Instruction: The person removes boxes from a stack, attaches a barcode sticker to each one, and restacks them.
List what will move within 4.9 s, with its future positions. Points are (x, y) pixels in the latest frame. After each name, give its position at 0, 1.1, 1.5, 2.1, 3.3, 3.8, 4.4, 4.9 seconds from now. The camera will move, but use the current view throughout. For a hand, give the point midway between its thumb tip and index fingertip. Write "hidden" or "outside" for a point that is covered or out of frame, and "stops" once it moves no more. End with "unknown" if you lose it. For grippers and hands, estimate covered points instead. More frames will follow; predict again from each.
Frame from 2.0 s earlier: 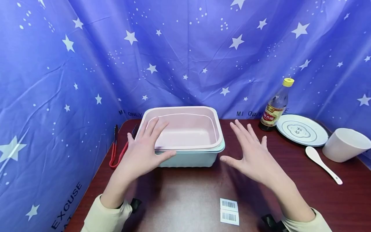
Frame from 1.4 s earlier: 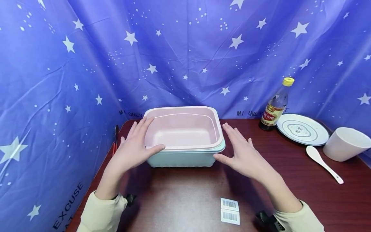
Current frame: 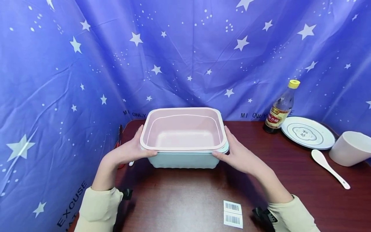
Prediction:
pink plastic box: (184, 131) (184, 130) (183, 128) (184, 124) (185, 117) (187, 114) (199, 115) (210, 116)
left hand: (155, 138) (157, 137) (157, 132) (156, 128) (153, 123) (149, 121) (157, 121) (168, 119)
right hand: (219, 137) (219, 137) (220, 135) (223, 132) (229, 128) (235, 126) (247, 123) (258, 122)

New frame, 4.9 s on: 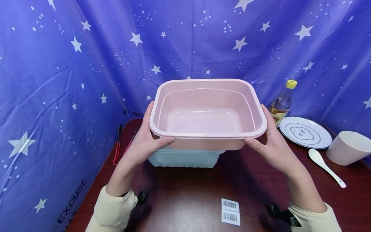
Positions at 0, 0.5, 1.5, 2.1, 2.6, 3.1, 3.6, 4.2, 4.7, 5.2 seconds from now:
pink plastic box: (208, 114) (221, 113) (247, 115) (269, 116) (284, 118) (291, 121) (281, 122) (286, 127) (282, 131) (277, 139)
left hand: (167, 118) (177, 114) (202, 114) (222, 115) (236, 117) (244, 121) (238, 121) (246, 126) (246, 133) (244, 141)
right hand: (256, 120) (269, 118) (296, 118) (316, 122) (334, 125) (340, 128) (331, 127) (335, 131) (328, 136) (321, 146)

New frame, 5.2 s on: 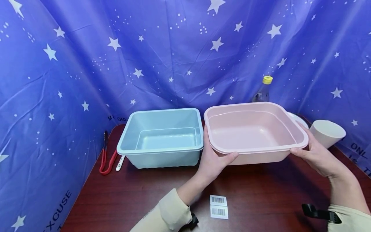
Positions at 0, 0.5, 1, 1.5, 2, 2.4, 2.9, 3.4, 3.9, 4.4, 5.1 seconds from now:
pink plastic box: (253, 133) (254, 138) (252, 141) stops
white barcode sticker: (218, 200) (218, 200) (218, 200) (218, 200) (218, 200) (218, 200) (218, 200) (218, 200) (215, 194) (211, 188) (204, 176)
white barcode sticker: (219, 212) (219, 212) (219, 212) (219, 212) (219, 212) (219, 212) (219, 212) (219, 212) (220, 204) (216, 198) (204, 186)
pale blue sticker backing sheet: (219, 206) (219, 206) (219, 206) (219, 206) (219, 206) (219, 206) (219, 206) (219, 206) (218, 200) (213, 193) (204, 181)
left hand: (224, 137) (226, 142) (225, 143) (222, 149) (217, 163) (211, 177) (204, 185) (209, 197) (211, 203) (207, 195) (201, 180)
right hand: (295, 136) (295, 140) (294, 143) (299, 139) (316, 125) (275, 148) (237, 187) (232, 203) (226, 202) (221, 193) (211, 183)

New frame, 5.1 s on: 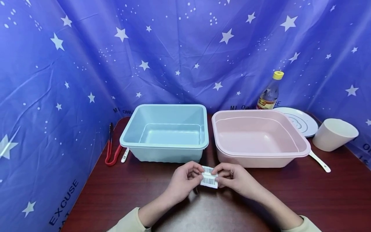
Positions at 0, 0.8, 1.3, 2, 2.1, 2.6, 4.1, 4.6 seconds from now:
white barcode sticker: (209, 172) (206, 177) (206, 177) (210, 176) (211, 176) (212, 175) (210, 179) (212, 177)
right hand: (216, 179) (207, 179) (208, 179) (215, 178) (216, 178) (218, 175) (212, 182) (215, 178)

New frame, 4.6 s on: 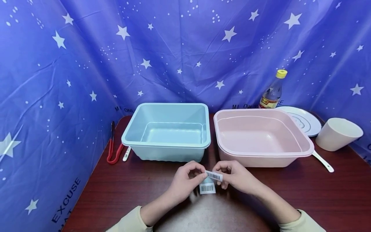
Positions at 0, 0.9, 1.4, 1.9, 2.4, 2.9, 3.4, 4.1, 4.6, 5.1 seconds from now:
white barcode sticker: (214, 176) (220, 172) (238, 171) (251, 169) (261, 166) (259, 163) (259, 162) (254, 161) (246, 162) (257, 160)
left hand: (209, 175) (215, 174) (232, 176) (246, 176) (256, 174) (257, 172) (255, 171) (253, 175) (240, 179) (213, 174)
right hand: (217, 177) (230, 173) (249, 171) (264, 170) (275, 169) (273, 167) (274, 167) (260, 168) (248, 170) (224, 174)

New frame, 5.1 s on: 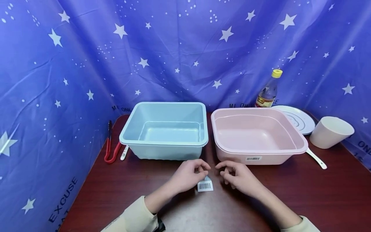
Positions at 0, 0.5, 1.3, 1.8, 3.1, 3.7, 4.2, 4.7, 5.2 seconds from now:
white barcode sticker: (205, 186) (205, 186) (205, 186) (202, 179) (203, 177) (205, 179) (204, 182) (199, 177) (200, 171)
pale blue sticker backing sheet: (206, 181) (206, 181) (204, 179) (203, 174) (204, 173) (201, 175) (198, 175) (197, 183) (197, 183)
left hand: (211, 172) (200, 172) (202, 179) (202, 174) (208, 175) (198, 173) (196, 175) (195, 175) (195, 168)
right hand: (221, 172) (211, 172) (212, 174) (209, 185) (209, 184) (212, 186) (212, 188) (213, 186) (212, 180)

